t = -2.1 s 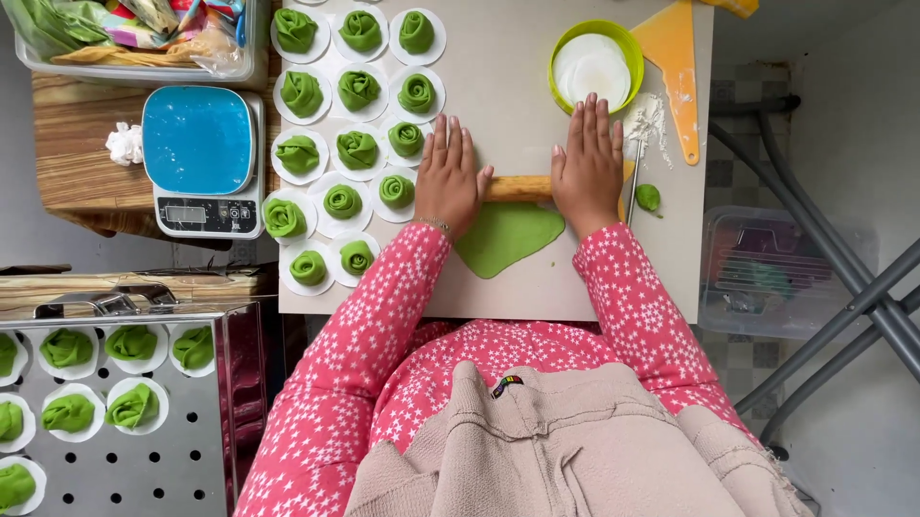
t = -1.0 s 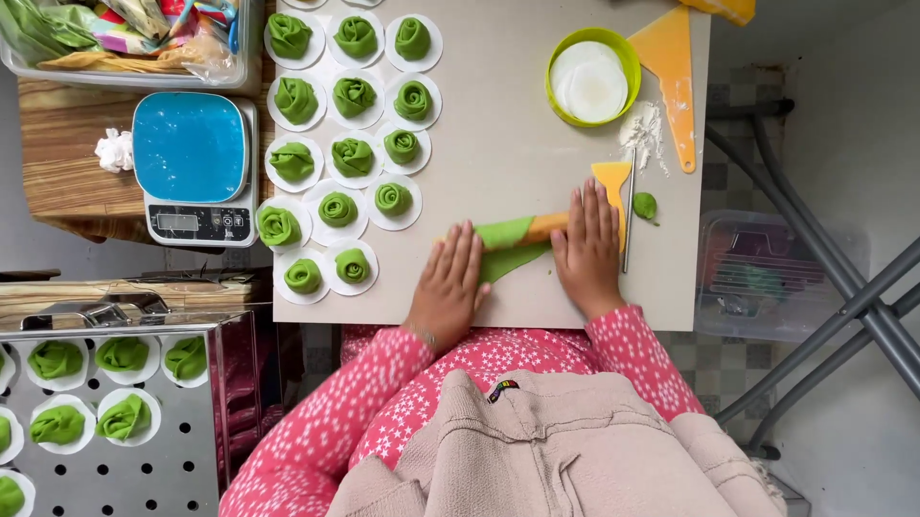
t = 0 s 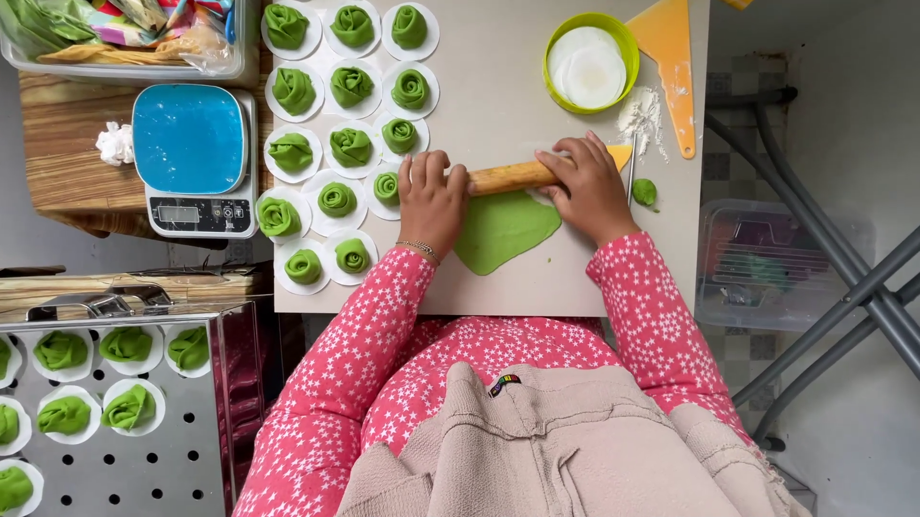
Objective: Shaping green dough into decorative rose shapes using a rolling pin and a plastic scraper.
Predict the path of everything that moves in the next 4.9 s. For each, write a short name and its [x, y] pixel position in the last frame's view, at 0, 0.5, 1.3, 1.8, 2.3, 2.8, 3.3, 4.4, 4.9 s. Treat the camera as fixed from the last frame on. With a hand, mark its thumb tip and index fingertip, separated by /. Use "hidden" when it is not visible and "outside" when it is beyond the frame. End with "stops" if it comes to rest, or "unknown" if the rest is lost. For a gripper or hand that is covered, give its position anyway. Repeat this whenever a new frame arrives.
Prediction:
wooden rolling pin: [510, 177] [505, 163] [518, 208] [527, 238] [518, 247] [523, 270] [542, 158] [553, 157] [553, 157]
left hand: [477, 185]/[456, 183] [463, 184]/[455, 151] [485, 218]/[466, 213] [496, 265]/[489, 226] [471, 274]/[476, 240] [473, 310]/[494, 290] [495, 252]/[490, 210] [511, 276]/[492, 215] [505, 278]/[487, 220]
right hand: [541, 190]/[540, 156] [539, 167]/[541, 143] [560, 176]/[556, 163] [565, 228]/[563, 192] [562, 241]/[562, 212] [568, 268]/[569, 246] [572, 208]/[594, 193] [638, 199]/[660, 186] [631, 206]/[651, 193]

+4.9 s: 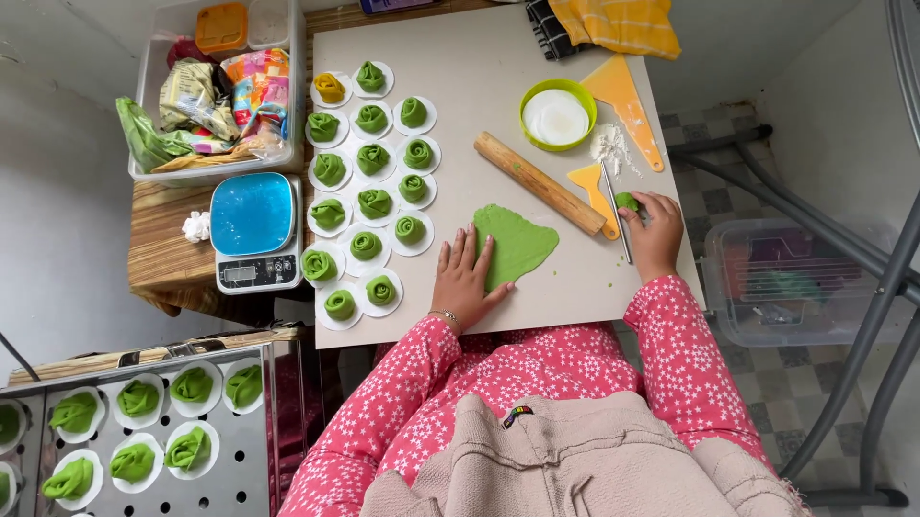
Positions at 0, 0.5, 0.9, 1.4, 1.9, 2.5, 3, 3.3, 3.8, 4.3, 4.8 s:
right hand: [617, 211]/[632, 198] [620, 212]/[632, 198] [628, 208]/[634, 198] [633, 210]/[634, 199] [632, 210]/[636, 196] [638, 211]/[634, 202] [642, 207]/[636, 199] [633, 209]/[637, 198] stops

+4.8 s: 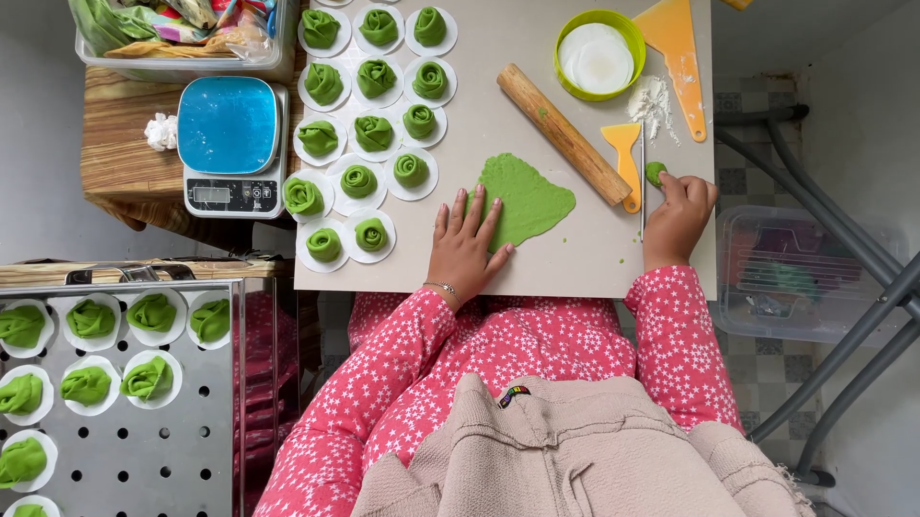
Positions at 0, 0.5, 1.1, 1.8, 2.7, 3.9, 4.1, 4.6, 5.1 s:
right hand: [665, 182]/[660, 179] [663, 182]/[666, 173] [670, 191]/[662, 184] [681, 183]/[678, 185] [665, 180]/[674, 182] [661, 187]/[670, 176] [664, 186]/[667, 175] [676, 191]/[667, 179] [686, 184]/[679, 177]

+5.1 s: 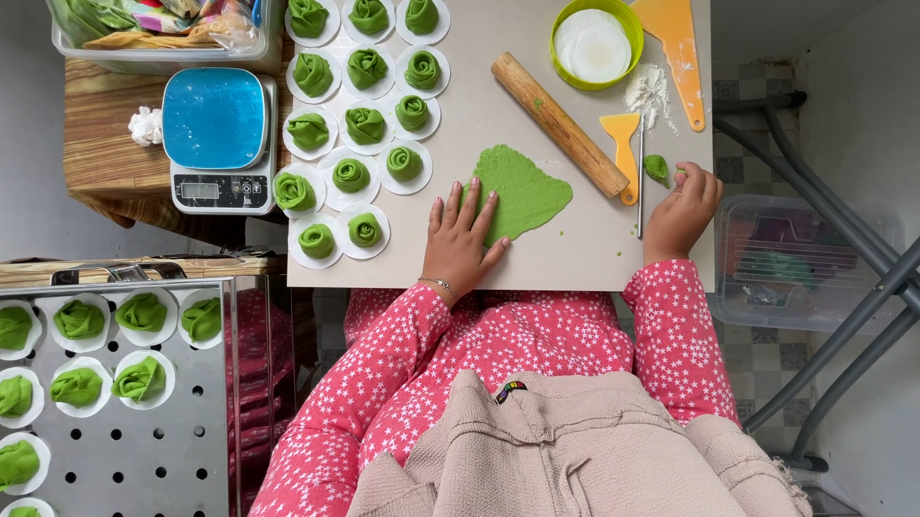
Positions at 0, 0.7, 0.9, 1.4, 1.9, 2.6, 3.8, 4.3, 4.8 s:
tiny green dough ball: hidden hidden hidden [694, 174] [687, 175] [621, 172] [513, 191] stops
right hand: [684, 175]/[677, 168] [698, 175]/[691, 164] [696, 174]/[694, 164] [687, 171]/[694, 162] [677, 168]/[684, 165] [613, 177]/[622, 158] [540, 189]/[524, 180] [520, 191]/[517, 179] [521, 188]/[522, 179]

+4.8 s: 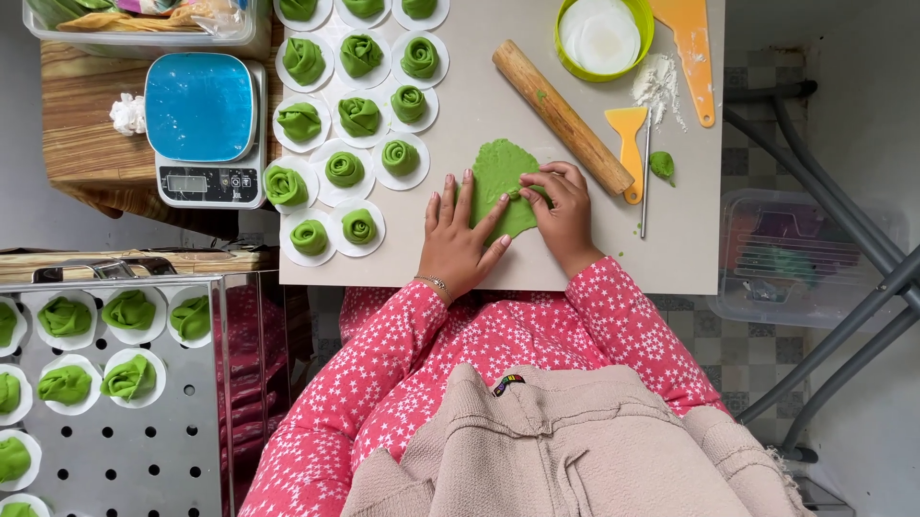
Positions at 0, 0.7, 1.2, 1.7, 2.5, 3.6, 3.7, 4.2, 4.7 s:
right hand: [521, 188]/[522, 179] [529, 182]/[521, 182] [541, 189]/[516, 195] [550, 194]/[512, 185] [536, 198]/[512, 193] [637, 176]/[642, 163] [652, 178]/[653, 174] [634, 195]/[647, 179] [629, 198]/[646, 182]

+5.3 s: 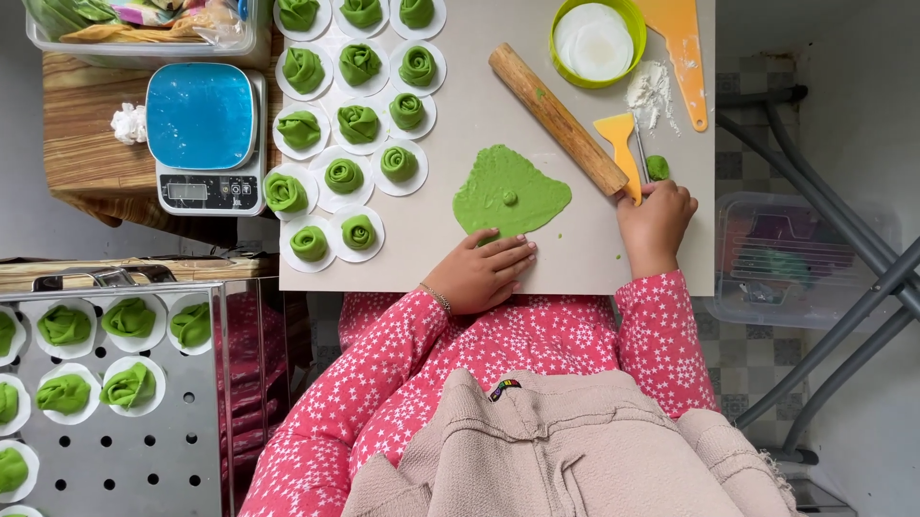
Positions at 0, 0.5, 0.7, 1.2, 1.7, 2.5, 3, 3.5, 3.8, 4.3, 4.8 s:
small orange plastic scraper: [621, 146] [618, 146] [618, 145] [612, 140] [622, 136] [583, 177] [543, 181] [543, 181] [566, 175] [601, 173] [557, 163]
left hand: [518, 283]/[534, 262] [519, 283]/[533, 259] [519, 283]/[534, 260] [519, 282]/[533, 259] [518, 282]/[533, 261] [517, 280]/[530, 257] [517, 279]/[529, 254] [516, 279]/[527, 256] [515, 278]/[526, 255] [515, 278]/[525, 257] [476, 226]/[439, 189]
right hand: [623, 201]/[643, 198] [623, 199]/[645, 195] [625, 196]/[646, 194] [636, 197]/[645, 187] [647, 181]/[646, 175] [601, 175]/[601, 175] [550, 170]/[547, 178] [549, 169]/[548, 182] [573, 159]/[571, 172] [619, 154]/[613, 168] [578, 151]/[587, 119]

